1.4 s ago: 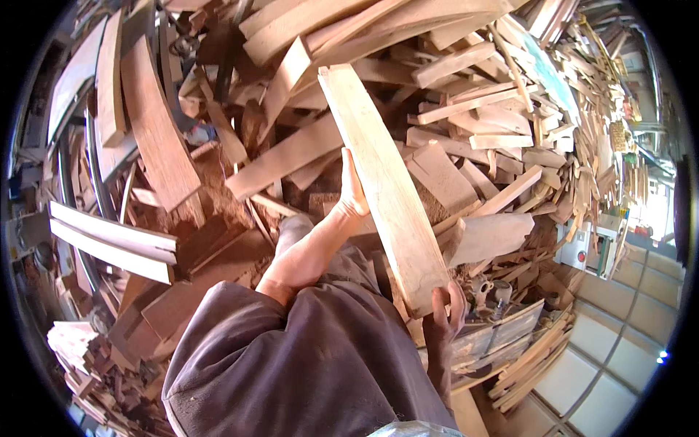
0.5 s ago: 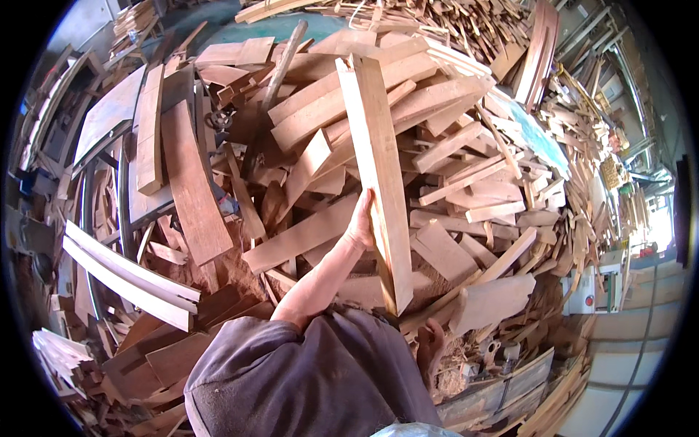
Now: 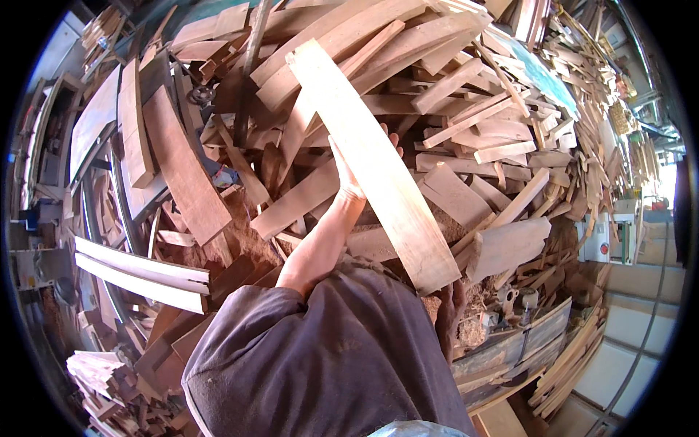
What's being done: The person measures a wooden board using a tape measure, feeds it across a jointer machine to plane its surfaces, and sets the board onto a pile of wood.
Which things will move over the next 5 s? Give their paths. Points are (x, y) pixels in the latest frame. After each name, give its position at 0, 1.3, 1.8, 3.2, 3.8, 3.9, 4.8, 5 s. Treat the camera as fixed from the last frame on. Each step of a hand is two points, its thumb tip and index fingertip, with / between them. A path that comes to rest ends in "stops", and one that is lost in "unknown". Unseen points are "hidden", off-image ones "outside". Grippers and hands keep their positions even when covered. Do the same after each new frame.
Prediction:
wide pale wooden board: (375, 166) (347, 170) (377, 201) (451, 371) stops
left hand: (337, 129)/(375, 123) (315, 133)/(337, 118) (360, 164)/(371, 172) (432, 362)/(428, 356) (425, 351)/(415, 352) (428, 346)/(419, 348) (401, 306)/(399, 293) (397, 313)/(397, 302)
right hand: (448, 278)/(446, 269) (448, 275)/(446, 262) (384, 313)/(420, 298) (382, 372)/(383, 366) (362, 391)/(361, 386) (357, 400)/(357, 396) outside outside

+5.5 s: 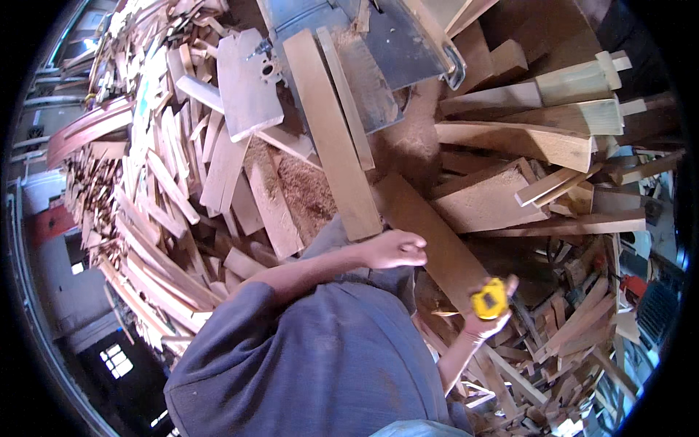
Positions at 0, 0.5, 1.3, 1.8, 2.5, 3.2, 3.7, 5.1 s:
yellow tape measure: (490, 299) (329, 248) (363, 286) (373, 287) (332, 214) (319, 227) (326, 222) (302, 217)
left hand: (421, 256)/(419, 248) (351, 235)/(353, 233) (302, 36)/(303, 32) (303, 32)/(304, 27) (332, 127)/(344, 142) (347, 204)/(348, 214) (355, 203)/(353, 207) (327, 205)/(327, 210)
right hand: (509, 309)/(513, 272) (349, 255)/(365, 223) (362, 298)/(382, 283) (365, 291)/(384, 278) (330, 213)/(346, 190) (343, 226)/(345, 236) (373, 226)/(372, 233) (378, 217)/(376, 217)

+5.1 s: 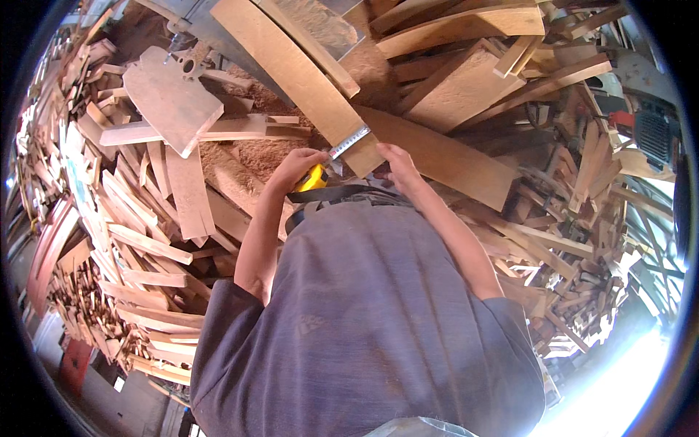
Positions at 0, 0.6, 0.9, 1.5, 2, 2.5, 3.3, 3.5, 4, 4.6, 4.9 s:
yellow tape measure: (311, 178) (316, 179) (317, 178) (305, 191) (292, 193) (312, 162) (341, 173) (342, 185) (365, 176) (409, 123) (441, 142)
narrow wooden strip: (311, 42) (311, 42) (311, 42) (311, 42) (317, 42) (532, 115) (613, 167) (611, 155) hidden hidden hidden
left hand: (326, 156)/(326, 162) (327, 155)/(330, 160) (329, 155)/(332, 161) (315, 151)/(319, 160) (289, 154)/(299, 164) (317, 119)/(325, 133) (342, 128)/(350, 145) (340, 139)/(348, 153) (351, 133)/(358, 142) (413, 93)/(403, 95) (358, 80)/(333, 69)
right hand: (380, 144)/(374, 147) (381, 144)/(375, 147) (382, 143)/(376, 147) (364, 96)/(378, 88) (360, 101)/(365, 108) (485, 181)/(477, 171) (583, 156)/(576, 158) (581, 147)/(574, 149) (575, 136)/(571, 137) (426, 108)/(398, 108) (440, 139)/(432, 128)

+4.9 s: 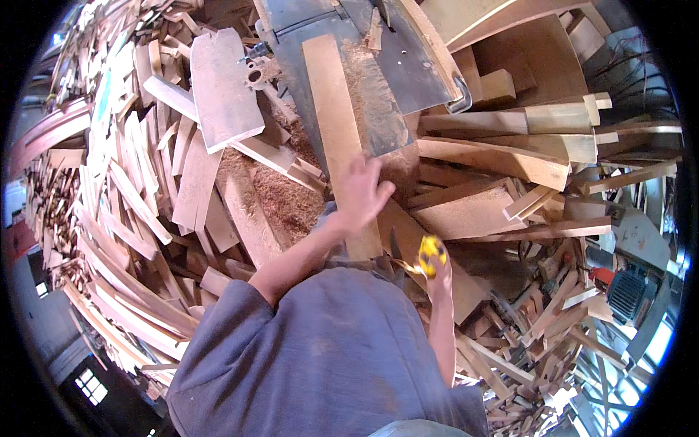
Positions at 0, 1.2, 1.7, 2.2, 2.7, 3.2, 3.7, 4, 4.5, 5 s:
wide pale wooden board: (341, 142) (321, 131) (318, 137) (319, 154) (316, 143) (356, 157) (398, 190) (360, 161) (342, 135) (337, 108)
yellow tape measure: (431, 257) (416, 311) hidden hidden hidden hidden hidden hidden hidden hidden
left hand: (389, 182)/(374, 162) (285, 101)/(315, 92) (273, 106)/(310, 92) (290, 111)/(304, 109) (318, 106)/(288, 109) (380, 143)/(338, 120) (421, 196)/(395, 171) (380, 153)/(351, 136) (357, 108)/(334, 91) (349, 89)/(327, 73)
right hand: (431, 255)/(429, 241) (413, 316)/(412, 290) (403, 305)/(405, 291) (403, 299)/(403, 292) (361, 233)/(368, 215) (382, 234)/(380, 231) (426, 274)/(427, 264) (400, 236)/(395, 232) (384, 209)/(382, 206) (359, 212)/(368, 173)

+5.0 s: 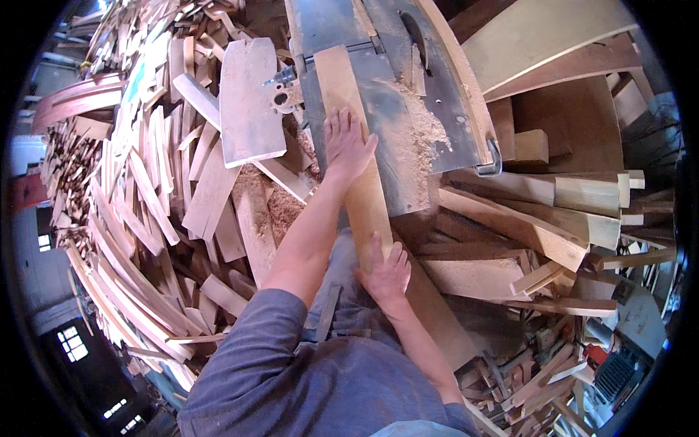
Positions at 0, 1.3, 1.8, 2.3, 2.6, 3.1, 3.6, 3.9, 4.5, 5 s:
wide pale wooden board: (356, 155) (356, 129) (355, 107) (339, 70) (336, 53) (330, 25) (327, 6) (326, 14) (372, 112) (408, 185)
left hand: (372, 135)/(351, 113) (366, 88)/(345, 67) (363, 66)/(342, 48) (324, 126)/(311, 124) (328, 127)/(316, 126) (330, 131)/(318, 130) (332, 134)/(316, 133) (331, 132)/(315, 131) (334, 74)/(354, 75) (381, 160)/(412, 163)
right hand: (363, 266)/(378, 231) (359, 217)/(374, 178) (356, 193)/(371, 153) (351, 152)/(364, 114) (346, 118)/(360, 81) (333, 66)/(347, 36) (325, 35)/(339, 11) (331, 48)/(346, 22) (424, 176)/(385, 167) (455, 315)/(441, 278)

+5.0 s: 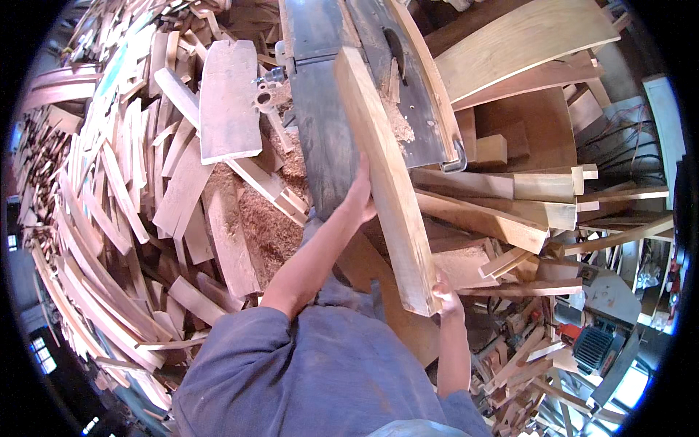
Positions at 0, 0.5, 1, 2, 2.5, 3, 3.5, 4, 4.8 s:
wide pale wooden board: (388, 175) (364, 205) (342, 174) (337, 126) (334, 115) (335, 102) (336, 101) (333, 83) (329, 43)
left hand: (365, 153)/(390, 158) (336, 178)/(331, 172) (351, 143)/(335, 130) (357, 101)/(339, 91) (347, 87)/(335, 77) (348, 78)/(335, 69) (344, 66)/(331, 59) (341, 50)/(331, 42) (310, 52)/(300, 42)
right hand: (437, 288)/(418, 259) (386, 304)/(399, 273) (348, 274)/(360, 238) (367, 227)/(369, 202) (363, 216)/(366, 190) (346, 202)/(350, 174) (337, 187)/(341, 158) (334, 156)/(337, 131) (321, 83)/(326, 65)

